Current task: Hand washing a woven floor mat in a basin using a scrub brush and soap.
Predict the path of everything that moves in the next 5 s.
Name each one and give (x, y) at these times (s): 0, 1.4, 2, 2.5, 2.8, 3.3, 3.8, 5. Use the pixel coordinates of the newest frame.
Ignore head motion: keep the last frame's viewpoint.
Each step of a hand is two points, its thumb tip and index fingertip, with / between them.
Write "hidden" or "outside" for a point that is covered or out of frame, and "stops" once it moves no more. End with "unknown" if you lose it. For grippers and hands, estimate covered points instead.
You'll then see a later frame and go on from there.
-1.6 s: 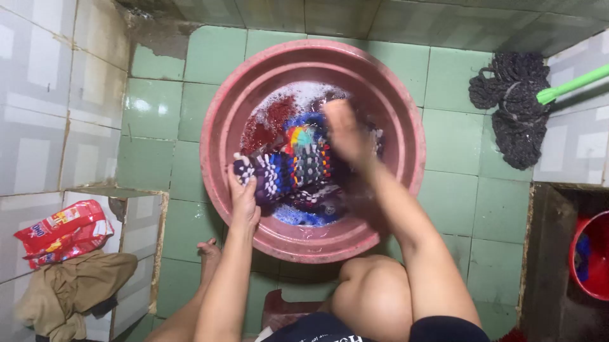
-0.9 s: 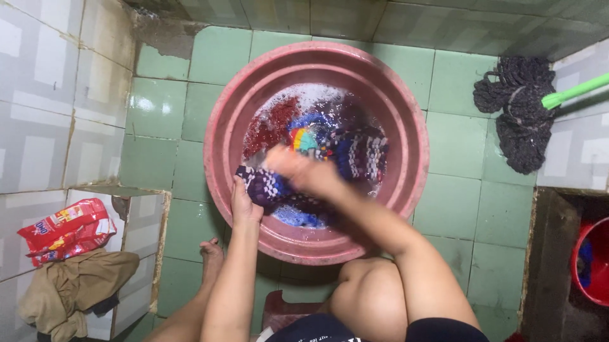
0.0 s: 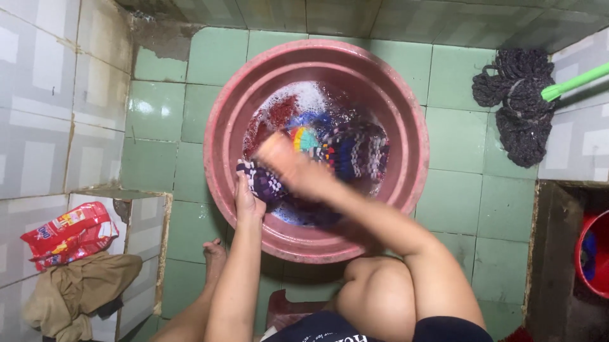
purple multicolored woven mat: (324, 160) (342, 157) (356, 173) (325, 159) (309, 165) (306, 161) (313, 158) (323, 142)
orange scrub brush: (277, 153) (287, 180) (481, 163) (489, 80) (341, 95) (339, 119) (352, 113) (286, 131)
left hand: (239, 171)/(245, 161) (270, 174)/(277, 164) (338, 199)/(337, 187) (244, 187)/(234, 192) (259, 182)/(278, 182) (251, 188)/(268, 184) (251, 185)/(276, 181) (241, 187)/(270, 179)
right hand: (283, 175)/(295, 150) (305, 205)/(288, 175) (402, 142)/(390, 98) (408, 99)/(410, 88) (325, 126)/(334, 106) (336, 136)/(339, 114) (351, 129)/(353, 105) (298, 150)/(281, 129)

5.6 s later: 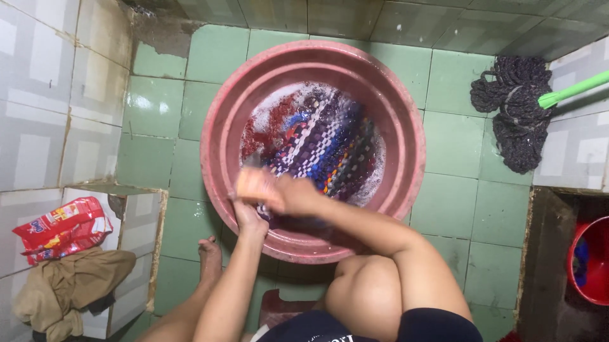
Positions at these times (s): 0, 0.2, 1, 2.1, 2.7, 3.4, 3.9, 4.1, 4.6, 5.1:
purple multicolored woven mat: (319, 152) (307, 167) (300, 168) (325, 155) (301, 147) (318, 175) (307, 173) (300, 172) (324, 153) (320, 155)
orange scrub brush: (259, 187) (322, 139) (308, 131) (264, 132) (264, 132) (264, 132) (264, 132) (264, 132) (264, 113) (267, 117)
left hand: (232, 190)/(251, 179) (227, 193)/(260, 182) (231, 189)/(261, 179) (315, 228)/(321, 220) (271, 181)/(232, 152) (265, 188)/(277, 187) (253, 182)/(270, 181) (256, 179)/(274, 177) stops
right hand: (272, 199)/(267, 172) (322, 147)/(312, 134) (311, 135)/(307, 128) (290, 177)/(305, 156) (305, 181)/(303, 175) (342, 151)/(345, 131) (281, 112)/(276, 107) (253, 116)/(242, 90) (260, 138)/(258, 110) (268, 137)/(259, 127)

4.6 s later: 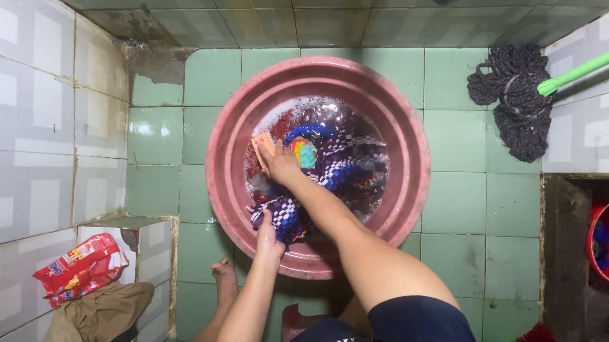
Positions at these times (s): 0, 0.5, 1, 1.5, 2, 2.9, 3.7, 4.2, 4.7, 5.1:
purple multicolored woven mat: (328, 178) (324, 180) (313, 193) (305, 196) (321, 177) (317, 195) (273, 175) (295, 180) (301, 177) (299, 182)
orange scrub brush: (265, 149) (267, 151) (295, 121) (304, 165) (282, 183) (348, 124) (425, 100) (331, 128) (344, 127) (310, 176)
left hand: (266, 209)/(280, 205) (266, 209)/(281, 206) (269, 211)/(270, 206) (246, 204)/(261, 193) (244, 211)/(261, 198) (278, 208)/(273, 198) (173, 236)/(162, 226) (266, 211)/(271, 205) (255, 212)/(267, 203) (253, 212)/(265, 202)
right hand: (263, 170)/(258, 142) (270, 167)/(260, 159) (304, 141)/(302, 106) (319, 188)/(294, 168) (297, 194)/(267, 187) (343, 136)/(344, 128) (382, 109)/(378, 95) (332, 142)/(333, 119) (347, 134)/(346, 123) (307, 185)/(294, 184)

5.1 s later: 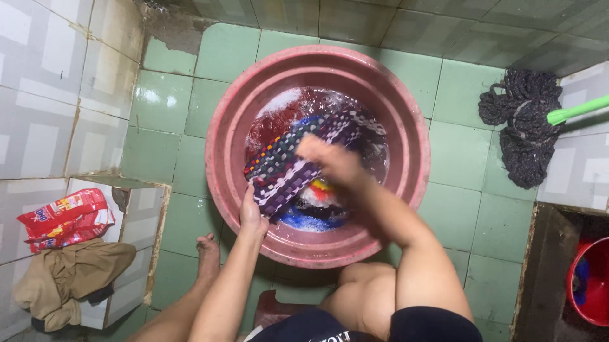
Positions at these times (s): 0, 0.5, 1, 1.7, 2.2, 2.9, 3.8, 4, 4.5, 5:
purple multicolored woven mat: (300, 163) (304, 150) (312, 153) (304, 162) (325, 154) (308, 164) (320, 169) (309, 172) (310, 168) (315, 167)
orange scrub brush: (314, 149) (302, 160) (277, 177) (346, 125) (288, 185) (352, 159) (388, 82) (346, 103) (355, 116) (350, 126)
left hand: (250, 185)/(263, 178) (252, 187)/(265, 182) (247, 189)/(262, 183) (246, 188)/(261, 179) (278, 189)/(284, 186) (310, 196)/(294, 168) (272, 190)/(279, 193) (270, 191)/(285, 196) (255, 189)/(272, 188) (258, 189)/(272, 186)
right hand: (309, 163)/(296, 158) (301, 172)/(282, 159) (293, 189)/(271, 177) (352, 137)/(336, 122) (309, 196)/(278, 167) (368, 194)/(334, 141) (384, 100)/(406, 73) (324, 131)/(326, 112) (353, 131)/(354, 115) (351, 138)/(354, 128)

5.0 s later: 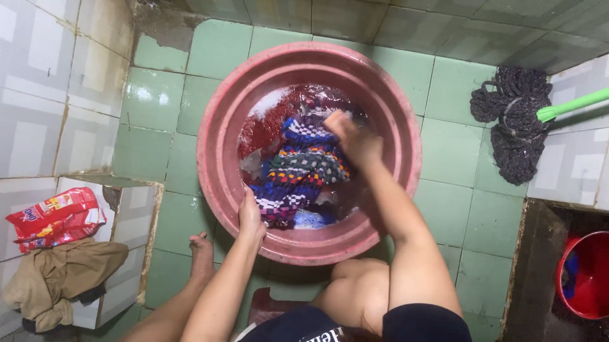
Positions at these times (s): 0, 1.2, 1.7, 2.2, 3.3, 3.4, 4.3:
purple multicolored woven mat: (304, 166) (299, 172) (309, 180) (290, 168) (304, 168) (304, 167) (308, 152)
orange scrub brush: (339, 124) (343, 121) (298, 143) (332, 196) (332, 93) (322, 89) (281, 167)
left hand: (247, 188)/(262, 185) (258, 192)/(263, 187) (299, 224)/(303, 208) (275, 185)/(213, 140) (240, 171)/(251, 167) (255, 182)/(266, 180) (238, 186)/(255, 177)
right hand: (339, 137)/(343, 127) (340, 138)/(345, 136) (306, 150)/(303, 138) (387, 221)/(320, 179) (335, 119)/(344, 94) (325, 107)/(331, 84) (291, 184)/(280, 161)

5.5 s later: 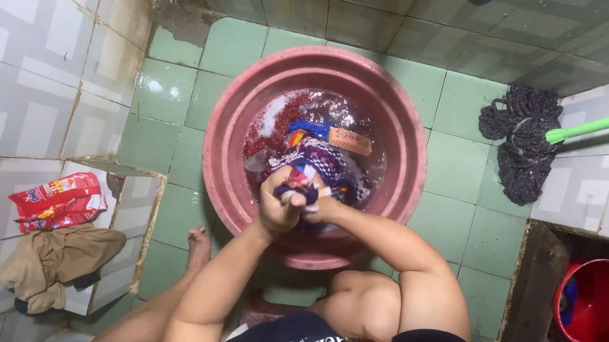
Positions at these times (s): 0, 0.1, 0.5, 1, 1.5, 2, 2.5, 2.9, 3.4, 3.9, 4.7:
purple multicolored woven mat: (319, 171) (320, 173) (331, 174) (264, 173) (251, 156) (278, 152) (286, 160) (267, 151) (308, 167) (296, 165) (291, 148)
left hand: (300, 203)/(302, 186) (309, 200)/(303, 165) (316, 185)/(304, 156) (269, 175)/(275, 161) (229, 176)/(260, 156) (310, 211)/(313, 181) (300, 200)/(299, 164) (295, 193)/(289, 164) (293, 175)/(320, 168) (261, 173)/(289, 154) (313, 197)/(311, 169)
right hand: (288, 205)/(284, 188) (295, 189)/(297, 171) (302, 201)/(314, 174) (319, 230)/(297, 153) (286, 203)/(292, 155) (294, 192)/(306, 131) (340, 155)/(331, 129) (344, 145)/(302, 150) (337, 150)/(342, 125) (332, 145)/(341, 132) (327, 191)/(329, 149)

